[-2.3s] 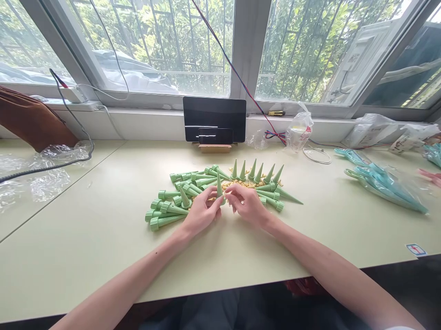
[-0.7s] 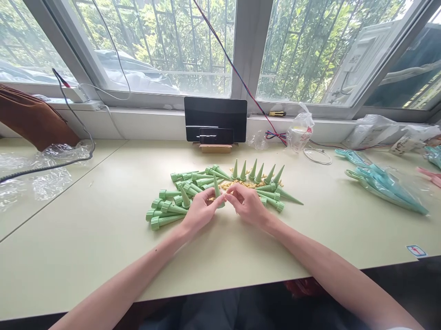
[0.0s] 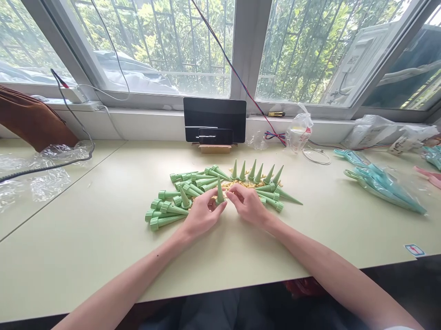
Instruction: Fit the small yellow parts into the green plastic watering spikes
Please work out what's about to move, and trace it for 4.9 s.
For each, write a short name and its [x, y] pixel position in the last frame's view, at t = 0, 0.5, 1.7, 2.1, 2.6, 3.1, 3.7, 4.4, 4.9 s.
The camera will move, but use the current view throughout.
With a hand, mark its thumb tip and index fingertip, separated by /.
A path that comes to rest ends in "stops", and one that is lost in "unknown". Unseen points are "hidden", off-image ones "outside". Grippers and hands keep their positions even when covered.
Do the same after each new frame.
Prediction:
right hand: [228, 193]/[230, 200] [229, 193]/[235, 202] [229, 187]/[232, 197] [226, 195]/[227, 190] [227, 194]/[227, 191] [226, 193]/[224, 190] [227, 194]/[232, 204] [226, 194]/[229, 203] [225, 198]/[225, 194]

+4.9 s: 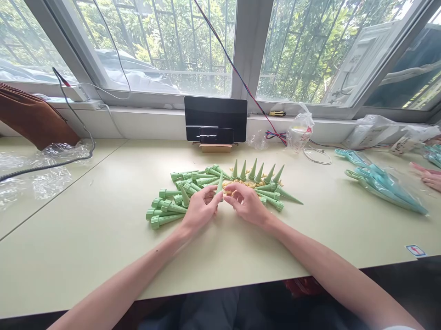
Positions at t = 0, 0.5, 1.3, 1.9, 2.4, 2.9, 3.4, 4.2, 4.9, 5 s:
green plastic watering spike: [220, 186] [221, 186] [222, 184] [225, 185] [226, 189] [226, 195] [219, 188] stops
left hand: [225, 193]/[223, 189] [223, 189]/[226, 186] [227, 195]/[223, 187] [228, 197]/[225, 186] [227, 197]/[228, 187] [230, 201]/[234, 195] [229, 197]/[226, 194] [225, 194]/[224, 194] [229, 196]/[229, 192] [230, 197]/[230, 192]
right hand: [225, 197]/[225, 193] [226, 195]/[225, 193] [228, 194]/[229, 198] [230, 191]/[235, 204] [231, 188]/[232, 202] [228, 189]/[235, 203] [227, 190]/[227, 195] [226, 197]/[229, 204] [227, 192]/[230, 205] [228, 190]/[232, 204]

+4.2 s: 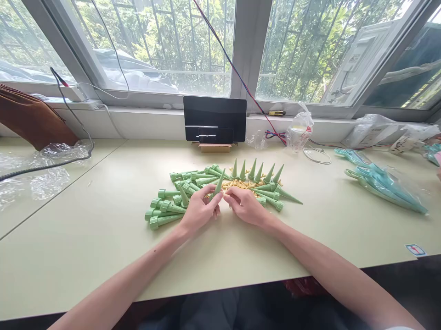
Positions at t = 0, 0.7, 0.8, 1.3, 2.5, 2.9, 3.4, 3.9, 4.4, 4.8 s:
right hand: [225, 196]/[229, 204] [227, 191]/[229, 204] [227, 190]/[231, 204] [229, 187]/[234, 201] [228, 189]/[230, 196] [230, 186]/[236, 199] [230, 186]/[232, 194] [231, 187]/[233, 192] [226, 192]/[225, 191] [228, 190]/[231, 200]

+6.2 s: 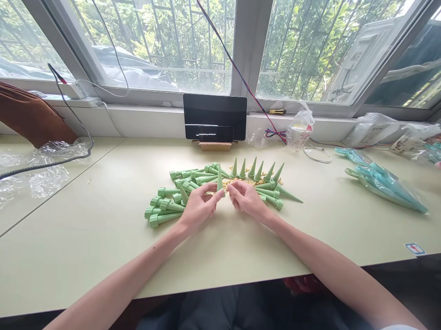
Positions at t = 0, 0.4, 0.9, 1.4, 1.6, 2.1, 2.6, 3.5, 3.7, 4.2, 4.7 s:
green plastic watering spike: [220, 182] [221, 182] [226, 187] [228, 190] [227, 188] [221, 182] [221, 182] [222, 187] [222, 182] [223, 182] [228, 191]
right hand: [228, 185]/[229, 193] [228, 187]/[234, 199] [232, 182]/[236, 203] [232, 184]/[241, 207] [232, 183]/[240, 205] [229, 185]/[231, 196] [227, 190]/[231, 198] [229, 185]/[234, 202] [228, 186]/[231, 196] [228, 188]/[233, 198] [231, 184]/[236, 201]

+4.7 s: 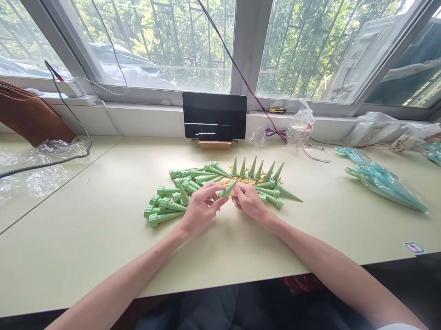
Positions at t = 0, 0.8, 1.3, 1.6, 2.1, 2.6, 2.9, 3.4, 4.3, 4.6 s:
green plastic watering spike: [228, 190] [220, 180] [222, 182] [224, 183] [224, 185] [222, 184] [221, 182] [223, 184] [222, 196] [223, 194]
left hand: [229, 198]/[230, 191] [228, 191]/[224, 191] [226, 192]/[226, 191] [228, 196]/[227, 187] [227, 195]/[227, 187] [222, 186]/[221, 189] [223, 186]/[221, 188] [228, 193]/[223, 189] [228, 199]/[231, 197] [228, 198]/[229, 191]
right hand: [231, 183]/[236, 200] [227, 189]/[226, 188] [228, 188]/[234, 199] [229, 187]/[232, 201] [228, 187]/[237, 202] [223, 194]/[227, 197] [224, 194]/[227, 198] [228, 189]/[235, 202] [229, 187]/[236, 208] [229, 185]/[236, 205]

